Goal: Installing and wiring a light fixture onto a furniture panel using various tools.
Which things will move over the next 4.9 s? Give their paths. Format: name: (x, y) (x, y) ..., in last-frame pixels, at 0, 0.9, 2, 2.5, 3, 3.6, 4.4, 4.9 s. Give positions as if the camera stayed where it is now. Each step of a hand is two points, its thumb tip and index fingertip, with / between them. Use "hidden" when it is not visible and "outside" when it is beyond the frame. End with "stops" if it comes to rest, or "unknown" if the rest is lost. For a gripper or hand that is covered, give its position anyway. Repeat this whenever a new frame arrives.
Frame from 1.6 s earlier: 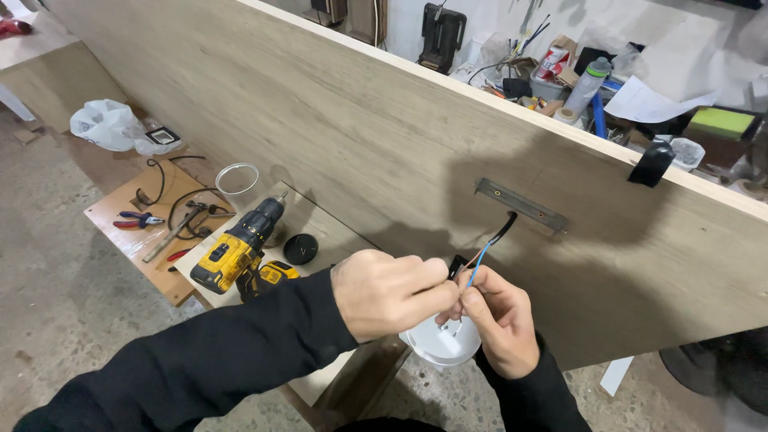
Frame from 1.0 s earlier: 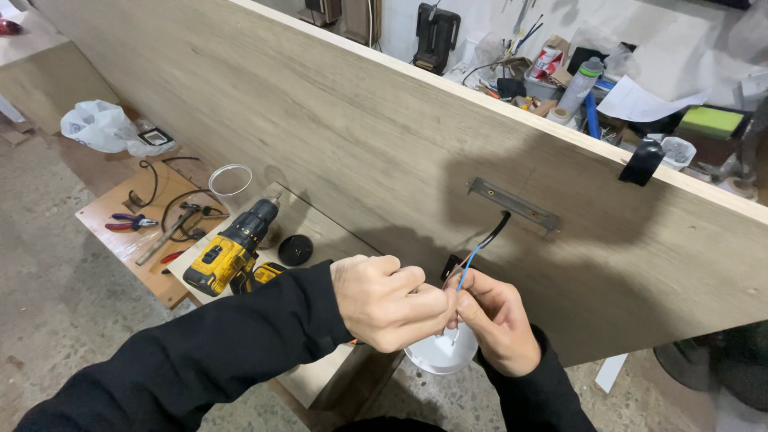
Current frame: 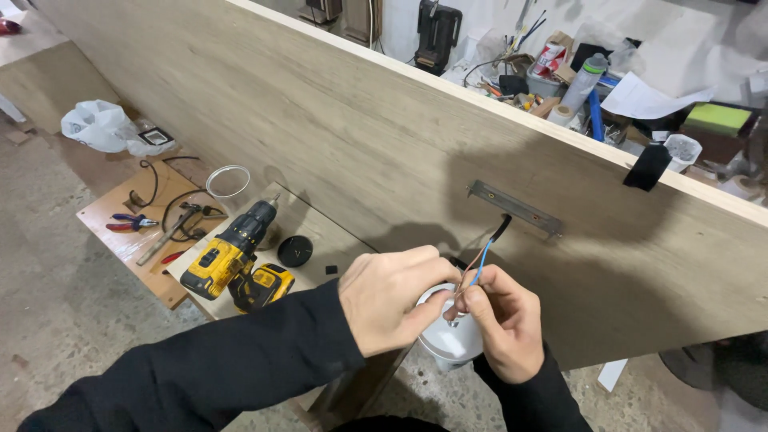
white round light fixture: (451, 332) (450, 341) (457, 348) (458, 338) (463, 337) (466, 339) (462, 327) (465, 335)
left hand: (444, 297)/(449, 284) (458, 302)/(460, 290) (452, 303)/(453, 296) (474, 297)/(458, 289) (462, 297)/(473, 279) (471, 304)/(466, 295) (459, 283)/(458, 274) (462, 294)/(463, 280)

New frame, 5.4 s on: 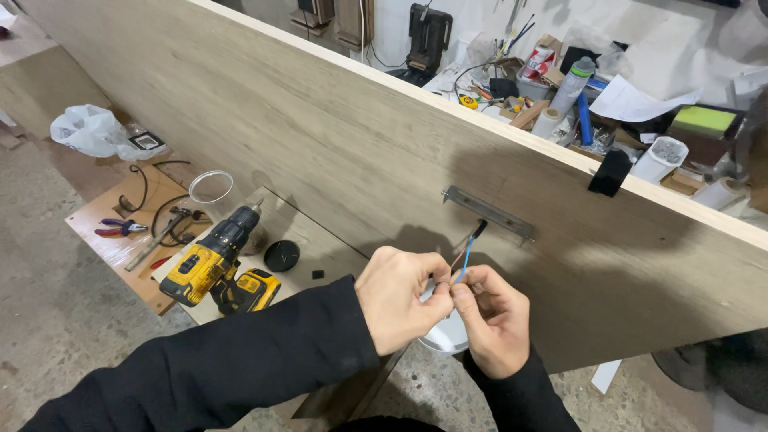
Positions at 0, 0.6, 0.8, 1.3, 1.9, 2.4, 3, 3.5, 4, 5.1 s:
white round light fixture: (444, 331) (442, 329) (446, 326) (446, 319) (446, 318) (450, 307) (456, 313) (421, 264) (401, 252) (430, 308)
strip of black electrical tape: (610, 173) (610, 173) (610, 173) (610, 173) (610, 173) (610, 173) (610, 173) (610, 173) (610, 173) (525, 286)
cable with blue and brown wires: (467, 252) (469, 253) (468, 251) (474, 248) (473, 246) (459, 248) (441, 245) stops
left hand: (450, 291)/(440, 288) (449, 292)/(446, 283) (452, 291)/(447, 282) (462, 277)/(451, 263) (445, 278)/(438, 266) (460, 356)/(425, 264) (455, 342)/(437, 272) (417, 298)/(408, 219) (400, 285)/(396, 213) (432, 349)/(430, 275)
right hand: (455, 290)/(451, 284) (449, 294)/(456, 279) (454, 291)/(460, 278) (462, 285)/(467, 277) (474, 279)/(470, 278) (481, 277)/(474, 278) (493, 270)/(487, 261) (410, 353)/(410, 342) (373, 339)/(373, 330) (524, 308)/(524, 286)

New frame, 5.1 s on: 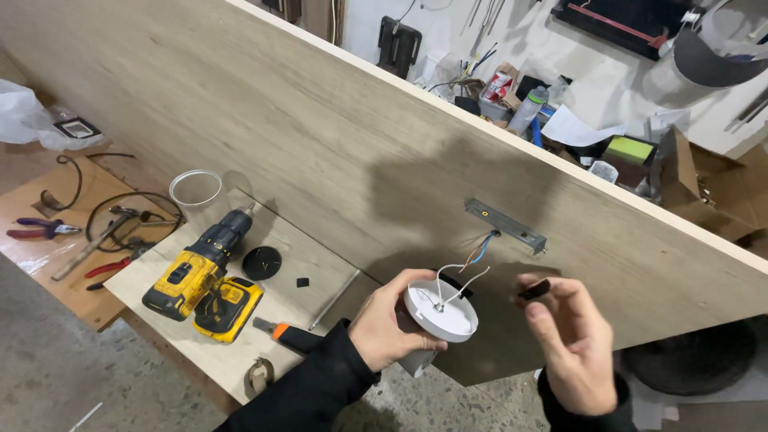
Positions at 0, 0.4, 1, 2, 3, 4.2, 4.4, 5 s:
white round light fixture: (439, 312) (447, 327) (459, 363) (446, 369) (435, 377) (452, 368) (452, 367) (457, 348)
strip of black electrical tape: (535, 289) (503, 305) (499, 302) (484, 292) (470, 296) (484, 336) (483, 336) (483, 317)
left hand: (444, 351)/(436, 280) (448, 365)/(445, 288) (459, 313)/(464, 335) (463, 323)/(457, 344) (453, 333)/(446, 343) (466, 308)/(461, 318) (466, 304)/(468, 308) (454, 286)/(460, 297)
right hand: (535, 309)/(533, 290) (503, 315)/(502, 303) (511, 303)/(501, 300) (488, 299)/(482, 287) (489, 308)/(480, 296) (496, 339)/(483, 338) (493, 339)/(478, 335) (485, 343)/(477, 338)

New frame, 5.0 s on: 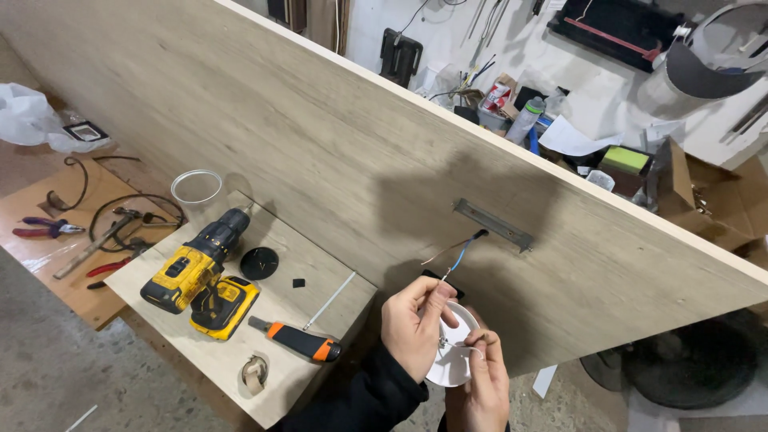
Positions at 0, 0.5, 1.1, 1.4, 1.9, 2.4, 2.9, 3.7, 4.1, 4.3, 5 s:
white round light fixture: (450, 348) (451, 349) (434, 348) (431, 347) (430, 347) (430, 343) (430, 341) (429, 346) stops
strip of black electrical tape: (476, 319) (476, 299) (460, 275) (460, 271) (460, 271) (461, 267) (452, 264) (443, 269) (442, 268) (444, 270) (451, 274)
cable with blue and brown wires: (462, 253) (468, 253) (468, 255) (467, 254) (466, 255) (464, 256) (460, 251) (468, 245) (477, 236) (481, 234) (464, 246)
left hand: (447, 286)/(453, 297) (460, 279)/(463, 275) (448, 279)/(457, 276) (448, 281)/(452, 272) (447, 269)/(448, 278) (448, 267)/(447, 285) (446, 270)/(449, 287) (447, 283)/(446, 298) (444, 281)/(442, 293) (445, 282)/(439, 294) (441, 280)/(448, 279)
right hand: (478, 345)/(471, 340) (488, 304)/(488, 296) (475, 281)/(475, 241) (478, 277)/(472, 235) (474, 275)/(461, 236) (471, 272)/(460, 233) (458, 264)/(463, 245) (464, 269)/(463, 249) (460, 281)/(448, 257) (451, 281)/(445, 265) (467, 276)/(463, 269)

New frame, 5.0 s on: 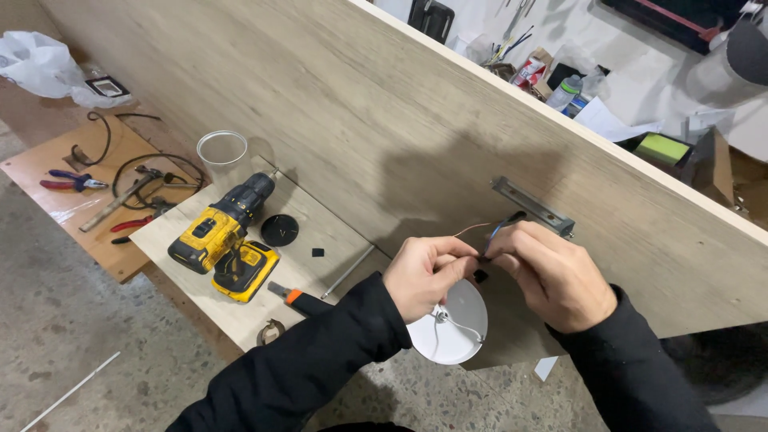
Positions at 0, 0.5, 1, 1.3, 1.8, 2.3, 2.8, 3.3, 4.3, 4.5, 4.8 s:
strip of black electrical tape: (482, 258) (479, 256) (476, 260) (480, 265) (479, 273) (491, 277) (487, 278) (477, 273) (466, 263) stops
cable with blue and brown wires: (497, 229) (492, 235) (494, 235) (496, 240) (496, 246) (500, 248) (499, 248) (492, 244) (512, 223) (516, 218) (509, 225)
left hand: (470, 263)/(477, 262) (471, 262)/(473, 263) (472, 269)/(472, 261) (472, 273)/(469, 265) (471, 276)/(465, 275) (480, 275)/(476, 287) (476, 274)/(475, 282) (468, 267)/(463, 275) (466, 275)/(458, 274) (464, 271)/(451, 273) (459, 263)/(456, 264)
right hand: (501, 261)/(498, 254) (502, 257)/(499, 266) (488, 261)/(489, 273) (494, 265)/(498, 279) (491, 271)/(493, 284) (497, 279)/(496, 291) (494, 283)/(495, 294) (493, 271)/(498, 262) (490, 274)/(478, 260) (494, 277)/(478, 259) (482, 264)/(482, 250)

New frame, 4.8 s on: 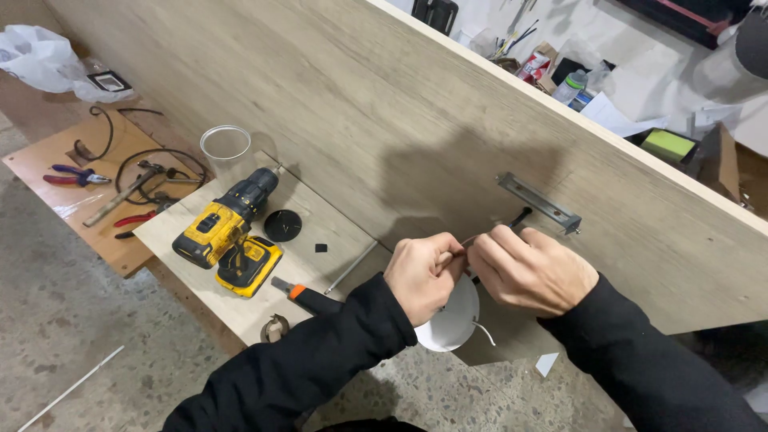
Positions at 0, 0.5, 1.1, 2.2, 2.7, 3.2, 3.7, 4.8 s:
white round light fixture: (449, 319) (445, 318) (453, 320) (460, 322) (461, 324) (462, 326) (465, 329) (457, 325)
cable with blue and brown wires: (517, 221) (508, 237) (504, 233) stops
left hand: (466, 259)/(463, 260) (471, 258)/(467, 252) (475, 263)/(475, 266) (476, 247)/(476, 255) (476, 250)/(474, 257) (476, 251)/(472, 256) (477, 253)/(473, 259) (475, 261)/(471, 260)
right hand: (490, 260)/(489, 245) (497, 257)/(486, 245) (503, 262)/(490, 248) (511, 253)/(511, 236) (486, 262)/(485, 255) (486, 264)/(482, 258) (494, 256)/(490, 260) (490, 251)/(485, 260)

